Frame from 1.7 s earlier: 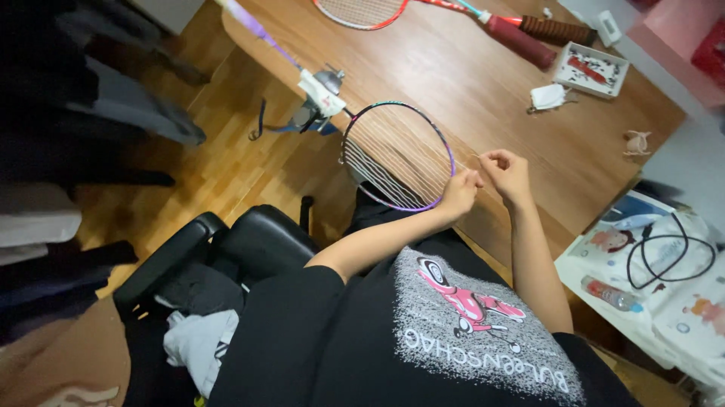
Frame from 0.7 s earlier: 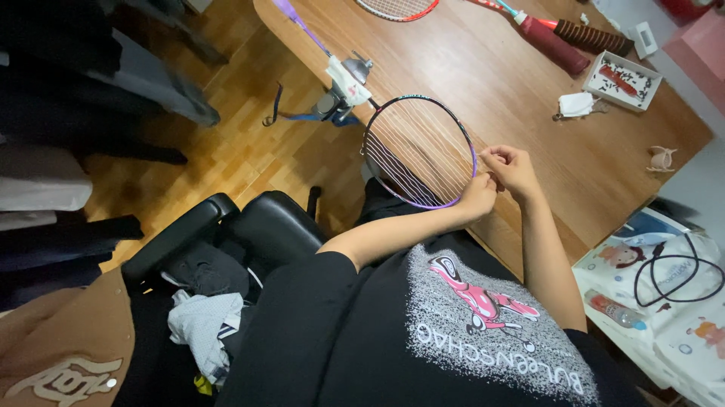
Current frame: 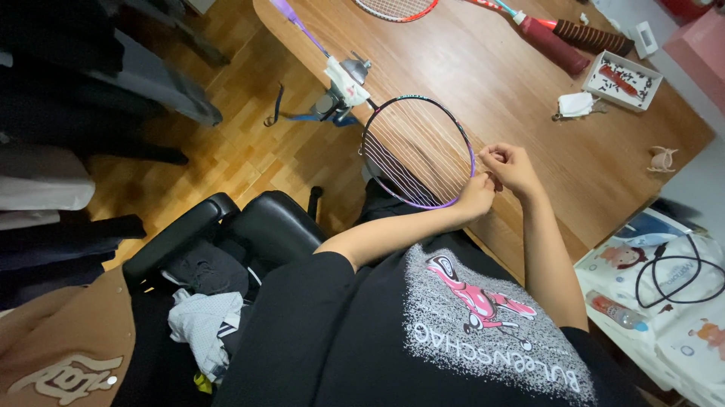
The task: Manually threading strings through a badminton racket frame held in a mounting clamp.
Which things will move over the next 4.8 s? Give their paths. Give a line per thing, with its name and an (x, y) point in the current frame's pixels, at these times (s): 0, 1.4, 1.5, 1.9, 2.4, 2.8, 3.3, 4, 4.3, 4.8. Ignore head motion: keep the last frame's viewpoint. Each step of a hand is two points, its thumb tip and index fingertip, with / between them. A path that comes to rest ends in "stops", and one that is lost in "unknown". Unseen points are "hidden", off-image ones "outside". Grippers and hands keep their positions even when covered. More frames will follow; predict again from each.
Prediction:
thin white racket string: (477, 163) (480, 164) (480, 162) (476, 167) (475, 156) (489, 174) (470, 176) (456, 179) (467, 181) (508, 202)
left hand: (492, 182)/(502, 190) (493, 182)/(505, 192) (493, 181)/(504, 191) (499, 198)/(486, 210) (474, 157)/(470, 153) (460, 151)/(464, 148) (453, 196)/(453, 194) (384, 166)/(384, 160) (387, 187)/(383, 181) (491, 199)/(500, 197)
right hand: (481, 152)/(482, 154) (482, 151)/(481, 154) (482, 151)/(482, 154) (478, 154)/(480, 156) (478, 160)/(480, 160) (517, 149)/(518, 149) (485, 169)/(484, 167) (513, 187)/(514, 186) (534, 185)/(533, 184) (534, 180)/(530, 181)

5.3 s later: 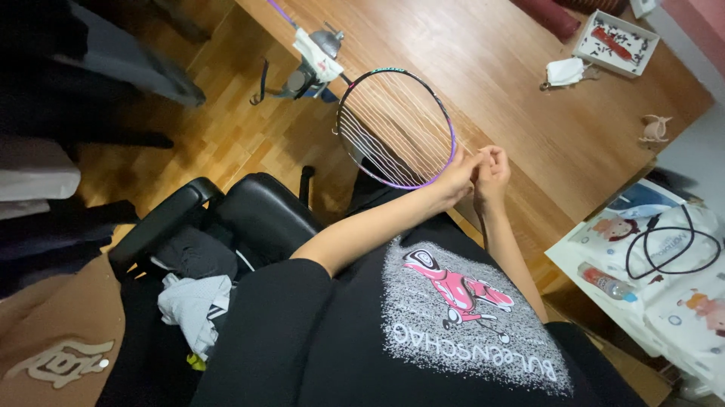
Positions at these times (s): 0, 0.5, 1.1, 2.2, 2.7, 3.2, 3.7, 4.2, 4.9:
left hand: (480, 161)/(463, 152) (488, 162)/(476, 148) (475, 169)/(479, 158) (465, 141)/(464, 145) (465, 154)/(467, 158) (465, 144)/(463, 154) (470, 145)/(468, 156) (470, 147)/(470, 157) (473, 140)/(478, 153)
right hand: (485, 150)/(483, 149) (493, 140)/(491, 141) (493, 137)/(491, 136) (473, 144)/(472, 144) (475, 143)/(474, 142) (474, 144)/(472, 142) (477, 144)/(475, 144) (479, 145)/(478, 143) (491, 144)/(488, 143)

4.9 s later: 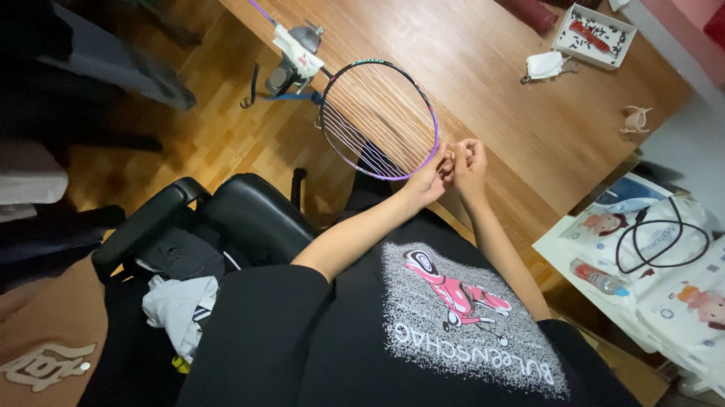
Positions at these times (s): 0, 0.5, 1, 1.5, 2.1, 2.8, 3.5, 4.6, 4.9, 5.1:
thin white racket string: (446, 145) (444, 130) (442, 129) (443, 127) (446, 128) (444, 128) (441, 129) (441, 133) stops
left hand: (444, 139)/(450, 152) (447, 143)/(449, 150) (447, 150)/(449, 151) (449, 150)/(450, 151) (451, 152)/(451, 154) (452, 151)/(450, 155) (453, 149)/(453, 153) (453, 151)/(455, 152) (452, 154)/(453, 156) (445, 174)/(449, 175)
right hand: (464, 143)/(461, 142) (448, 124)/(450, 122) (442, 123)/(444, 120) (449, 117)/(450, 114) (450, 120)/(451, 118) (450, 121)/(444, 117) (447, 122)/(443, 118) (447, 126)/(444, 123) stops

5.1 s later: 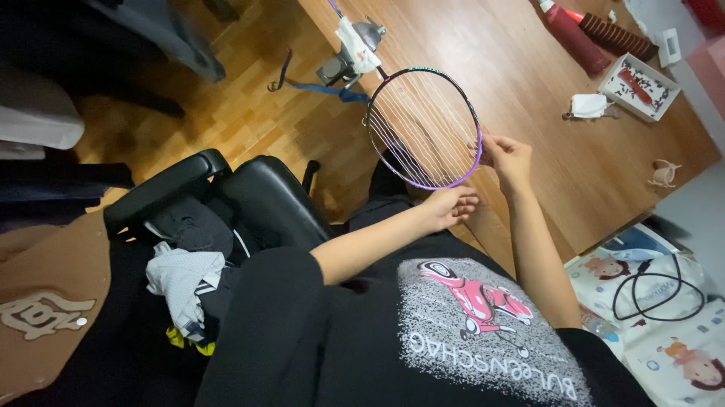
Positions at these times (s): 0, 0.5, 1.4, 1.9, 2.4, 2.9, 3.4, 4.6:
thin white racket string: (473, 145) (469, 145) (455, 126) (452, 148) (450, 147) stops
left hand: (472, 186)/(475, 189) (466, 142)/(461, 142) (449, 128)/(449, 122) (440, 137)/(449, 133) (438, 138)/(453, 134) stops
right hand: (485, 134)/(483, 138) (475, 142)/(473, 143) (452, 137)/(456, 133) (452, 155)/(454, 160) (454, 150)/(454, 155) (451, 148)/(453, 150) stops

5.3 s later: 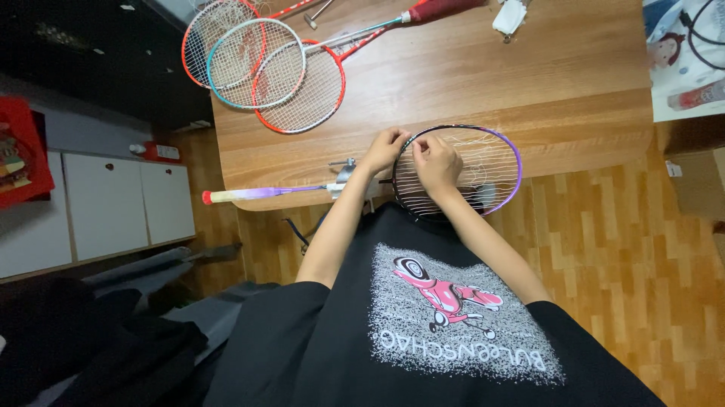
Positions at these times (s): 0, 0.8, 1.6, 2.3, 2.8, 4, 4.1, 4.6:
thin white racket string: (409, 141) (321, 160) (373, 188) (282, 187) (376, 198) (468, 145) (490, 140) (292, 196)
left hand: (407, 134)/(409, 137) (269, 155)/(264, 149) (357, 203)/(357, 208) (183, 201)/(195, 200) (341, 200)/(344, 205) (234, 195)/(242, 199) (231, 200)/(237, 203) (125, 262)/(139, 254)
right hand: (413, 144)/(416, 145) (362, 148)/(363, 145) (330, 242)/(329, 241) (360, 165)/(351, 162) (334, 244)/(316, 253) (634, 23)/(647, 11) (564, 54)/(568, 47) (384, 163)/(376, 162)

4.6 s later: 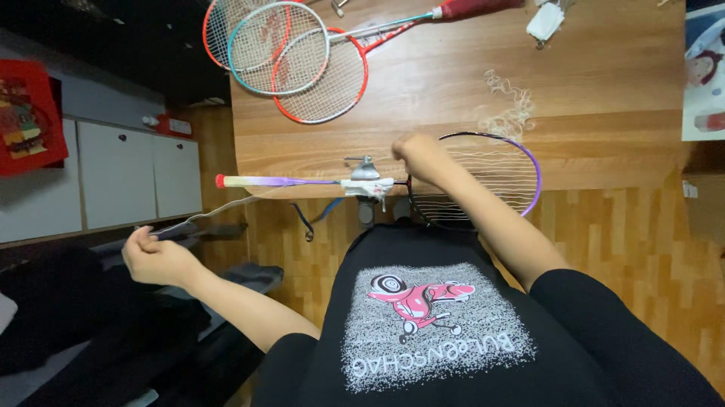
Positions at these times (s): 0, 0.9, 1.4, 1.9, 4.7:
thin white racket string: (312, 182) (480, 133) (512, 154) (474, 144) (534, 137)
left hand: (138, 234)/(152, 227) (346, 193)/(349, 192) (309, 176)/(315, 174) (169, 212)/(167, 196) (167, 221)/(169, 215)
right hand: (406, 158)/(398, 156) (468, 149)/(494, 152) (650, 120)/(646, 110) (497, 120)/(498, 105) (717, 60)/(709, 69)

